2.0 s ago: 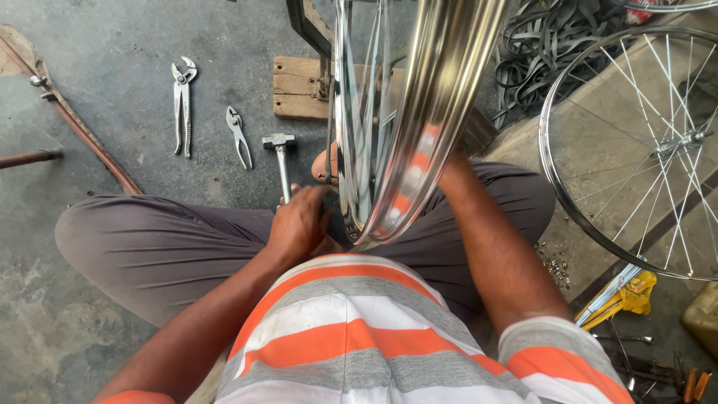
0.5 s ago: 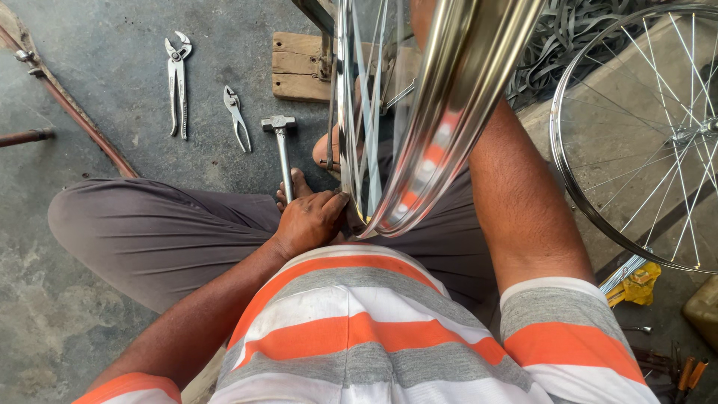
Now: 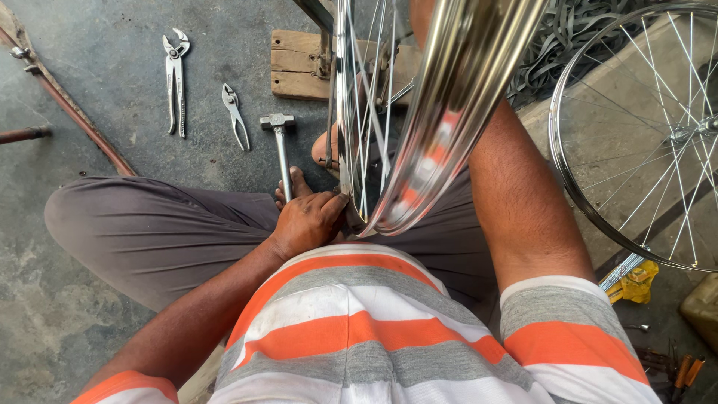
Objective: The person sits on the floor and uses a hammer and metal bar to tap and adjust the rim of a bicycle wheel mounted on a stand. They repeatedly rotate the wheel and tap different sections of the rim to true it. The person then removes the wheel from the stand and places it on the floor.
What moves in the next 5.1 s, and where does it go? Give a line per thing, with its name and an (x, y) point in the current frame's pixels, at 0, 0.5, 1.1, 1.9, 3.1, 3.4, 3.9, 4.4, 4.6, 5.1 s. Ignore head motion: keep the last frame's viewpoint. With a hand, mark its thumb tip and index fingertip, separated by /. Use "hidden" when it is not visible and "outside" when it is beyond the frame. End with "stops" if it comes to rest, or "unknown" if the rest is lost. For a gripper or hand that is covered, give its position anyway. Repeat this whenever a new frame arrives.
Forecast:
chrome spoked bicycle wheel: (413, 107) (413, 106) (412, 107) (449, 88) (425, 53) (424, 53) (424, 50) (450, 73) (426, 104) (412, 111)
small round metal spoke key: hidden hidden hidden (354, 150) (350, 152) (349, 153) (347, 153) (345, 155) (360, 144) (351, 132)
left hand: (339, 219)/(343, 197) (352, 249)/(345, 223) (354, 233)/(348, 220) (347, 223)/(346, 204) (343, 221)/(339, 206) (344, 221)/(339, 207) (345, 221)/(340, 208) (342, 223)/(342, 205) (345, 226)/(346, 206) (342, 229)/(345, 207)
right hand: (419, 8)/outside (417, 9)/(422, 0) (415, 13)/(419, 8) (355, 146)/(355, 138) (355, 151)/(347, 137) (355, 149)/(349, 138) (345, 155)/(346, 146) (346, 154)/(348, 144) (363, 141)/(363, 132) (348, 143)/(348, 131)

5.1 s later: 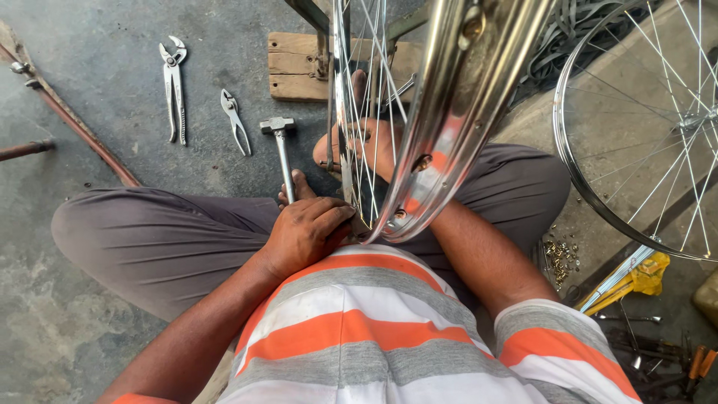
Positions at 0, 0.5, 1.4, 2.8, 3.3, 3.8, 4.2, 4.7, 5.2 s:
small round metal spoke key: (352, 132) (352, 134) (348, 138) (344, 134) (343, 129) (360, 115) stops
left hand: (347, 233)/(349, 211) (349, 231)/(349, 211) (348, 230)/(349, 211) (345, 225)/(348, 206) (361, 245)/(354, 221) (347, 226)/(345, 203) (340, 220)/(338, 196) (343, 220)/(342, 203) (352, 235)/(345, 213)
right hand: (349, 144)/(350, 132) (350, 142)/(349, 126) (330, 147)/(349, 124) (345, 133)/(341, 127) (346, 130)/(343, 119) (363, 111)/(360, 104) (364, 115)/(362, 107) (360, 110)/(360, 108) (365, 115)/(367, 106)

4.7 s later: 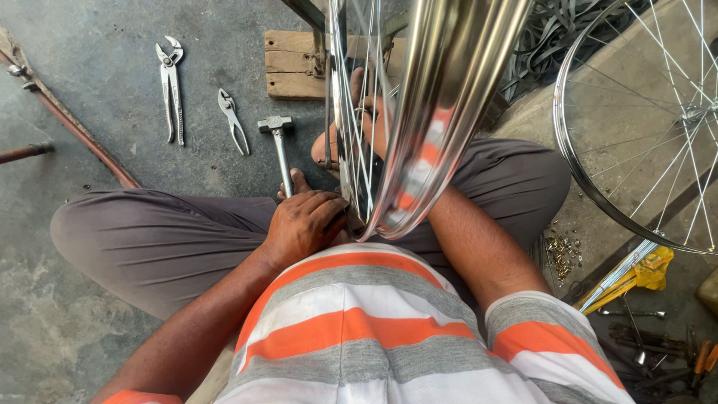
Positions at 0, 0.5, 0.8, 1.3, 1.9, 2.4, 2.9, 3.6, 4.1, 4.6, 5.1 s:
chrome spoked bicycle wheel: (402, 110) (402, 109) (401, 108) (413, 103) (414, 103) (414, 103) (415, 107) stops
small round metal spoke key: (359, 117) (361, 112) (364, 123) (349, 146) (349, 145) (360, 123) (350, 135) stops
left hand: (344, 219)/(343, 203) (353, 234)/(346, 212) (350, 228)/(348, 212) (347, 228)/(346, 210) (352, 231)/(348, 213) (353, 233)/(350, 215) (349, 229)/(348, 210) stops
right hand: (360, 108)/(360, 106) (366, 113)/(367, 104) (371, 117)/(373, 102) (354, 148)/(355, 135) (352, 153)/(345, 143) (363, 124)/(360, 112) (349, 143)/(350, 132) (347, 150)/(353, 140) (352, 150)/(343, 142) (350, 145)/(352, 135) (350, 147)/(352, 134)

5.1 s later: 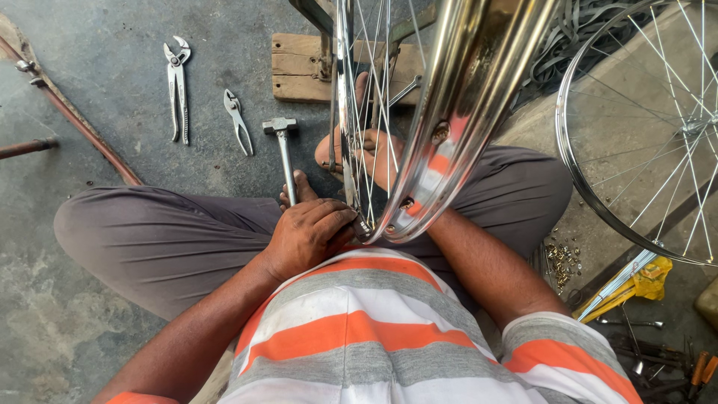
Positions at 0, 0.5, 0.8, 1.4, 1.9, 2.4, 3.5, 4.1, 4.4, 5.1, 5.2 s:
small round metal spoke key: (356, 140) (355, 140) (354, 143) (366, 126) (367, 125) (365, 126) (361, 152) (356, 147) stops
left hand: (353, 230)/(353, 214) (353, 231)/(353, 215) (354, 232)/(353, 216) (366, 248)/(357, 228) (343, 215)/(339, 192) (346, 221)/(348, 203) (351, 231)/(352, 215) (357, 236)/(353, 218) stops
right hand: (354, 151)/(357, 138) (353, 153)/(359, 145) (351, 146)/(350, 141) (371, 124)/(369, 113) (371, 119)/(373, 107) (375, 122)/(372, 117) (359, 150)/(359, 140) (354, 159)/(359, 145) stops

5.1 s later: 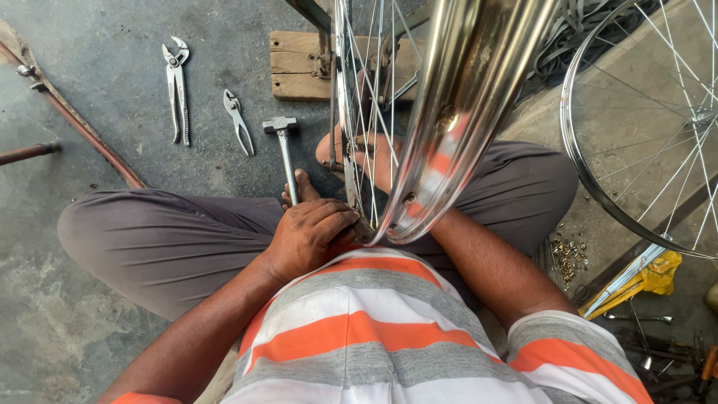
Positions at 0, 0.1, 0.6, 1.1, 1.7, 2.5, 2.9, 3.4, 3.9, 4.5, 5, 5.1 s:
small round metal spoke key: (352, 146) (352, 145) (351, 145) (357, 134) (351, 143) (351, 143) (350, 140) (368, 121) stops
left hand: (357, 236)/(354, 216) (358, 235)/(355, 216) (359, 236)/(356, 217) (361, 240)/(356, 218) (361, 236)/(357, 218) (360, 237)/(357, 217) (369, 249)/(355, 224) (352, 230)/(350, 212) (346, 221)/(346, 196) (350, 224)/(349, 204) stops
right hand: (354, 156)/(360, 144) (353, 155)/(360, 141) (359, 157)/(351, 144) (361, 135)/(361, 125) (348, 145)/(346, 135) (345, 151)/(348, 132) (349, 139)/(345, 128) (368, 120)/(371, 108) (371, 125)/(372, 113) stops

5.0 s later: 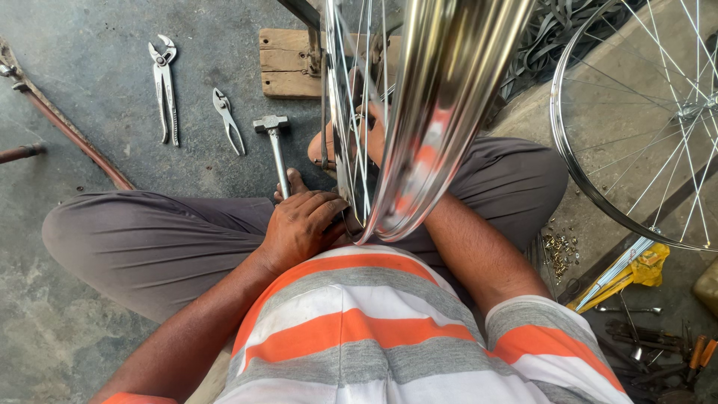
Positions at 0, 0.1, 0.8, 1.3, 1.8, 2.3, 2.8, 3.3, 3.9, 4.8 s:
chrome spoked bicycle wheel: (399, 110) (399, 111) (396, 107) (337, 24) outside outside outside outside outside outside
small round metal spoke key: (358, 121) (359, 122) (359, 122) (413, 76) (409, 62) stops
left hand: (346, 225)/(343, 203) (345, 224)/(343, 203) (346, 221)/(342, 202) (328, 226)/(331, 209) (255, 36)/outside outside outside outside outside outside
right hand: (362, 119)/(365, 110) (364, 122)/(367, 113) (361, 123)/(364, 115) (403, 76)/(409, 71) outside outside outside outside outside outside

